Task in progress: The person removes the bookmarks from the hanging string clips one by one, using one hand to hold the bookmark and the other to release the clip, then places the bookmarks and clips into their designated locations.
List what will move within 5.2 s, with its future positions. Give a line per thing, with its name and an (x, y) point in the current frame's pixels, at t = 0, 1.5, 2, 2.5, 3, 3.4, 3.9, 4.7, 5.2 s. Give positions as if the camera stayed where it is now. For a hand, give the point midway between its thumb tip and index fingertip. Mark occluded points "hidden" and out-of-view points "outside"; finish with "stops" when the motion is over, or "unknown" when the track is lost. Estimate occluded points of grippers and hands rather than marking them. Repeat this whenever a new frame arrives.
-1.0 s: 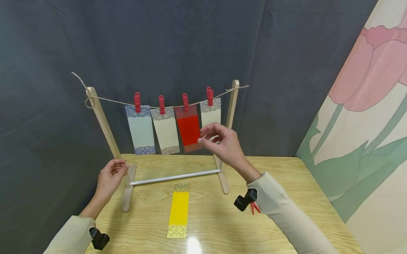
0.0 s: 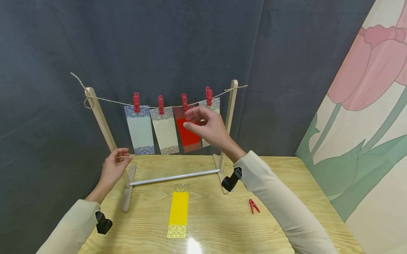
right hand: (190, 120) (163, 106) (156, 104) (148, 101) (143, 99) (141, 97) (140, 95) (140, 95) (139, 92)

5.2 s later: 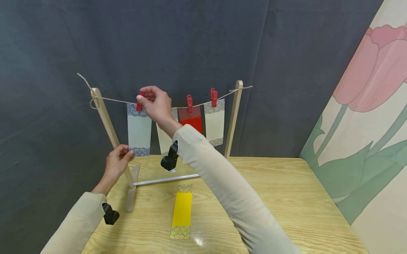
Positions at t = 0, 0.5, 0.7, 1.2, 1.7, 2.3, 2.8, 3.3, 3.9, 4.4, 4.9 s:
light blue bookmark: (139, 131) (140, 131) (139, 131) (138, 133) (139, 135) (140, 136) (141, 138) (139, 141) (140, 144) (137, 149) (139, 156)
red clothespin: (140, 102) (139, 99) (139, 97) (141, 97) (143, 98) (152, 99) (159, 102) (168, 104) (177, 111) (187, 118) (199, 127)
left hand: (136, 151) (136, 152) (136, 152) (135, 154) (137, 158) (138, 160) (139, 164) (139, 168) (141, 172) (139, 177) (139, 184)
right hand: (144, 94) (143, 91) (143, 89) (145, 89) (151, 91) (161, 94) (167, 99) (176, 103) (188, 111) (198, 120) (210, 129)

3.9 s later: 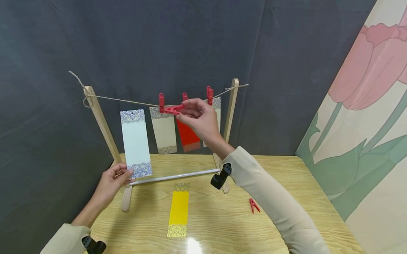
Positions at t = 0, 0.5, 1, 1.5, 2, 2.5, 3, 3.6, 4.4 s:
light blue bookmark: (135, 143) (132, 148) (134, 155) (137, 160) (140, 164) (142, 169) (147, 175) (153, 182) (162, 191)
red clothespin: (174, 110) (184, 117) (196, 126) (210, 130) (223, 135) (230, 143) (237, 151) (246, 159) (256, 173)
left hand: (137, 172) (134, 177) (135, 184) (137, 188) (138, 192) (141, 195) (145, 201) (150, 207) (158, 214)
right hand: (184, 110) (194, 118) (207, 127) (221, 133) (234, 139) (241, 147) (247, 156) (256, 164) (265, 179)

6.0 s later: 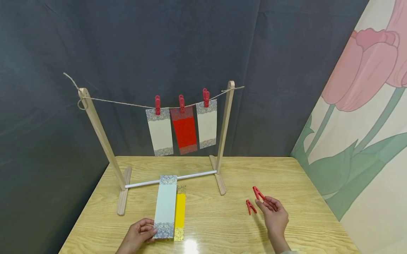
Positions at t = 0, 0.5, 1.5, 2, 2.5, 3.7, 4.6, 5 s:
light blue bookmark: (166, 206) (166, 207) (169, 210) (170, 213) stops
red clothespin: (259, 194) (256, 199) (254, 203) stops
left hand: (162, 227) (163, 229) (164, 231) (165, 233) (165, 234) (163, 232) (154, 215) (151, 207)
right hand: (265, 198) (262, 202) (261, 207) (260, 208) (261, 208) (263, 207) (262, 194) (257, 185)

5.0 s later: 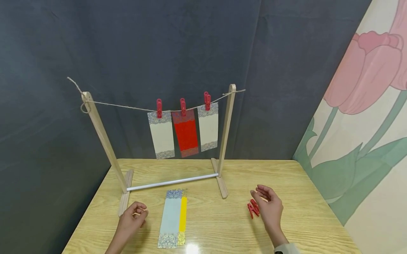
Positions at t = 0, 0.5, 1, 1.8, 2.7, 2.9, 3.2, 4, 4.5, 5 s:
left hand: (152, 210) (150, 204) (150, 194) (149, 187) (151, 177) (152, 175) (151, 172) (151, 165) (153, 161) (156, 159)
right hand: (259, 188) (254, 179) (248, 172) (236, 162) (224, 152) (220, 149) (215, 143) (203, 128) (193, 120) (186, 115)

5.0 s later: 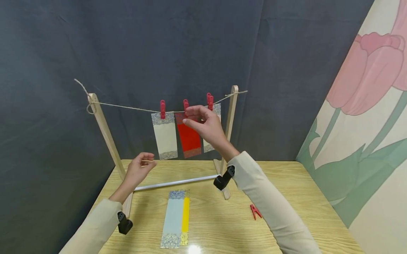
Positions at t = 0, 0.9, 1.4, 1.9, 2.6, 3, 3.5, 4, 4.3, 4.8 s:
right hand: (189, 116) (180, 107) (173, 105) (169, 105) (167, 104) stops

